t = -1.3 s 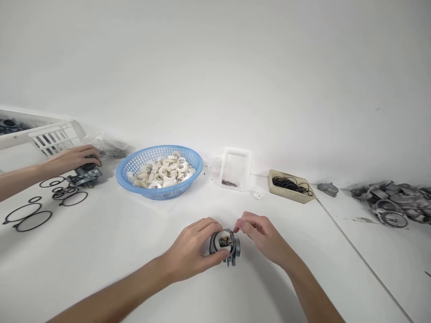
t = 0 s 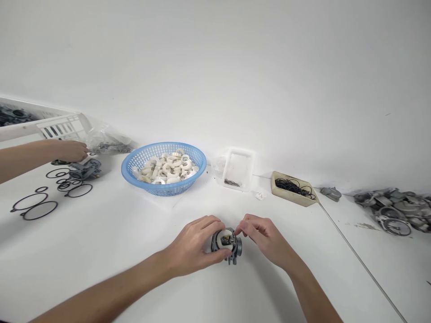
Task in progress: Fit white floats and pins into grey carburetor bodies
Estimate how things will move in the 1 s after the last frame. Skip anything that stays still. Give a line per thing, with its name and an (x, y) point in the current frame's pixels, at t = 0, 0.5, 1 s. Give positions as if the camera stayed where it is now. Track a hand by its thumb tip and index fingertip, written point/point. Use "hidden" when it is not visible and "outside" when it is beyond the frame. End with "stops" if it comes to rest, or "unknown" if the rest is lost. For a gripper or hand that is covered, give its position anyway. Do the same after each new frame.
right hand: (239, 220)/(236, 240) (239, 248)/(233, 238) (238, 250)/(234, 243)

